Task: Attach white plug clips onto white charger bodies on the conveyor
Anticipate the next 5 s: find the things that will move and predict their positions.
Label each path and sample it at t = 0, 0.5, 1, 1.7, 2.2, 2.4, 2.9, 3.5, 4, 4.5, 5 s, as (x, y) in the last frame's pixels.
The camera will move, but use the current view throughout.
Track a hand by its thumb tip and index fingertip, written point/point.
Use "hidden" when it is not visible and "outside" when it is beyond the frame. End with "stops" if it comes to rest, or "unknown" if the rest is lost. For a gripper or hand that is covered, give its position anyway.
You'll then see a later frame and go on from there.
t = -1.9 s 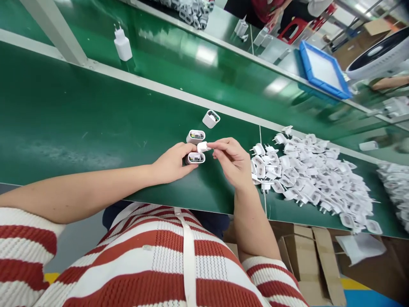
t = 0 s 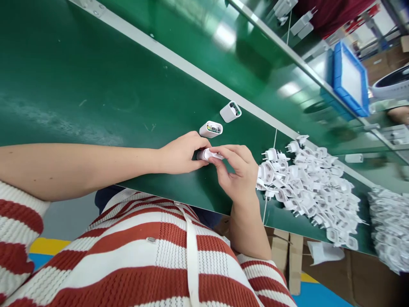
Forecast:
white charger body: (203, 155) (202, 154) (206, 162) (190, 17) (166, 5) stops
white charger body: (211, 130) (211, 130) (211, 130) (211, 130) (211, 130) (214, 132) (215, 148) (212, 148) (210, 148) (210, 148) (189, 38)
white two-pin plug clip: (210, 154) (208, 153) (217, 164) (192, 2) outside stops
white two-pin plug clip: hidden hidden hidden (236, 157) (227, 157) (234, 149) (224, 146) (220, 145) (216, 145) (216, 146) (193, 24)
left hand: (209, 162)/(210, 157) (209, 162)/(209, 158) (208, 171)/(211, 162) (210, 10)/(187, 30) (206, 136)/(204, 102) (216, 142)/(213, 132) (216, 155)/(218, 146) (215, 154)/(217, 147) (214, 155)/(216, 148) (214, 156)/(219, 144) (189, 52)/(186, 38)
right hand: (214, 156)/(209, 151) (214, 155)/(208, 151) (250, 147)/(266, 126) (281, 145)/(271, 134) (226, 166)/(231, 153) (232, 160)/(239, 141) (230, 150)/(223, 140) (226, 145)/(221, 140) (223, 146)/(217, 142) (220, 146)/(215, 142) (261, 154)/(264, 149)

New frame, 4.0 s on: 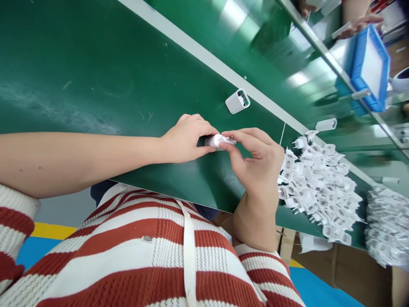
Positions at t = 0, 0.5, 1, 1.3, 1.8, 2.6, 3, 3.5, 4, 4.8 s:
white charger body: (213, 142) (215, 144) (196, 0) outside hidden hidden hidden hidden hidden hidden
white charger body: (237, 101) (237, 101) (237, 101) (237, 101) (237, 99) (222, 138) (222, 138) (222, 137) (219, 136) (212, 135)
white two-pin plug clip: (220, 140) (221, 141) outside outside outside stops
white two-pin plug clip: hidden hidden hidden (333, 146) outside (267, 140) (253, 137) (246, 138) (230, 135) (220, 133)
left hand: (217, 150)/(219, 142) (217, 151)/(223, 138) (193, 24)/(190, 5) outside (239, 114)/(238, 102) (215, 158)/(224, 114) (215, 153)/(232, 122) (218, 146)/(221, 137) (218, 146)/(220, 137) (218, 145)/(218, 138)
right hand: (227, 141)/(221, 136) (224, 140)/(218, 136) (266, 150)/(270, 144) (285, 134)/(286, 128) (304, 126)/(289, 123) (252, 128)/(243, 124) (244, 134)/(243, 128) (248, 133)/(246, 132) (231, 137)/(229, 123) (222, 136)/(224, 131)

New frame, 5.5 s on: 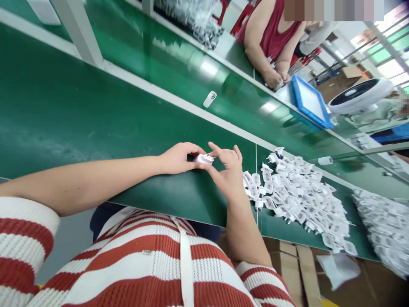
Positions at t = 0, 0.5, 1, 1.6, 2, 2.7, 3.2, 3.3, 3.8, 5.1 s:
white charger body: (201, 160) (176, 71) outside stops
white charger body: (210, 99) (210, 99) (209, 88) (213, 163) (208, 160) (204, 161) (197, 162) (196, 162) (193, 162) hidden
white two-pin plug clip: (206, 159) (176, 64) outside stops
white two-pin plug clip: hidden hidden (278, 152) (239, 167) (231, 165) (215, 157) (203, 160) (201, 161) (199, 160) hidden
left hand: (205, 167)/(207, 159) (175, 78)/(172, 69) (202, 95)/(197, 86) (208, 171)/(209, 152) (206, 168)/(206, 160) (204, 170)/(205, 162) (203, 170)/(203, 164) (204, 169)/(203, 165) (203, 169)/(202, 166) (211, 78)/(193, 42)
right hand: (206, 160)/(209, 145) (243, 166)/(244, 165) (270, 144)/(256, 146) (233, 151)/(217, 155) (216, 167)/(218, 159) (216, 158)/(218, 159) (211, 160)/(208, 157) (208, 161)/(206, 158) (205, 160)/(203, 158) (258, 148)/(258, 142)

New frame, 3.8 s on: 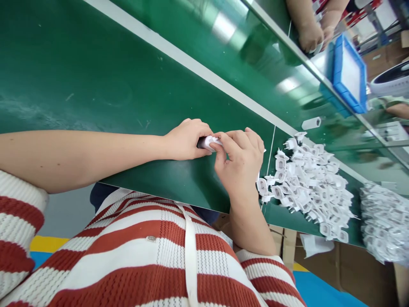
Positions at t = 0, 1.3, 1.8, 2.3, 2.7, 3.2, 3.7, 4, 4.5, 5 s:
white charger body: (206, 143) hidden outside stops
white charger body: (311, 124) (311, 124) (315, 101) (274, 126) (221, 154) hidden hidden hidden (214, 146) (214, 146)
white two-pin plug clip: (213, 141) hidden outside stops
white two-pin plug clip: hidden (282, 132) (304, 133) (322, 130) (261, 132) (215, 144) (217, 143) (218, 152) (216, 153) (214, 156)
left hand: (211, 152)/(210, 147) (237, 17)/outside (300, 116)/(298, 93) (261, 133)/(266, 119) (209, 148)/(217, 117) (209, 155)/(216, 133) (211, 157)/(213, 133) (212, 169)/(218, 144) (210, 173)/(213, 144) (209, 178)/(212, 149)
right hand: (216, 141)/(213, 138) (288, 130)/(288, 121) (308, 126)/(305, 131) (326, 134)/(325, 123) (257, 140)/(266, 109) (224, 143)/(221, 141) (245, 139)/(229, 141) (223, 146)/(221, 150) (224, 149)/(220, 148) (219, 153)/(216, 150)

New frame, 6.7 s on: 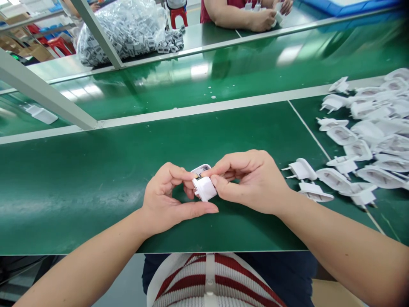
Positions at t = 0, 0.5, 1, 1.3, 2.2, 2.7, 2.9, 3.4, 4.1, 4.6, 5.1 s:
white charger body: (201, 172) (201, 172) (201, 172) (201, 172) (201, 172) (199, 174) (198, 176) (195, 177) (194, 178) (192, 180) (190, 180)
white two-pin plug clip: (205, 188) (205, 189) (205, 189) (204, 186) (186, 174) (185, 179) (178, 185) (178, 186) (175, 187) (182, 184) (183, 182)
left hand: (215, 213)/(192, 185) (215, 214)/(192, 185) (215, 213)/(194, 184) (213, 206)/(193, 180) (211, 211)/(174, 154) (204, 183)/(198, 173) (203, 184)/(199, 174) (203, 182)/(198, 176) stops
right hand: (207, 185)/(204, 181) (208, 185)/(207, 184) (208, 187)/(205, 182) (208, 181)/(203, 178) (203, 167)/(202, 165) (212, 164)/(205, 156) (208, 168)/(196, 166) (205, 170)/(196, 170) (204, 170)/(198, 167) (205, 169)/(200, 167) (207, 168)/(200, 168)

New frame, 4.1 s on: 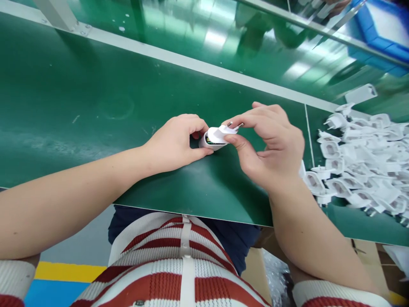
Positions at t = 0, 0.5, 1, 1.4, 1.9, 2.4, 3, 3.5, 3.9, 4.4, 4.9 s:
white charger body: (211, 142) (209, 143) (208, 142) (210, 142) (213, 144) (218, 141) (231, 142) (247, 137) outside outside outside
white charger body: (360, 94) (360, 94) (360, 94) (360, 94) (360, 94) (360, 94) (360, 94) (360, 94) (360, 94) (360, 94) outside
white two-pin plug clip: (220, 134) (218, 137) (216, 136) (219, 135) (225, 138) (222, 134) (241, 127) (264, 111) hidden outside outside
white two-pin plug clip: hidden hidden hidden hidden hidden hidden hidden hidden hidden (279, 120) (323, 112)
left hand: (214, 151)/(207, 145) (215, 151)/(208, 143) (216, 151)/(207, 143) (216, 151)/(207, 143) (216, 152)/(214, 141) (219, 150)/(214, 149) (222, 146)/(218, 130) (225, 136)/(218, 127) (206, 35)/(189, 31) outside (253, 52)/(246, 47)
right hand: (228, 135)/(222, 130) (226, 136)/(221, 132) (229, 135)/(220, 133) (226, 134)/(221, 135) (221, 147)/(218, 129) (214, 154)/(215, 134) (218, 153)/(215, 134) (234, 130)/(217, 131) (257, 183)/(295, 151) (277, 120)/(276, 113) (350, 105)/(313, 103)

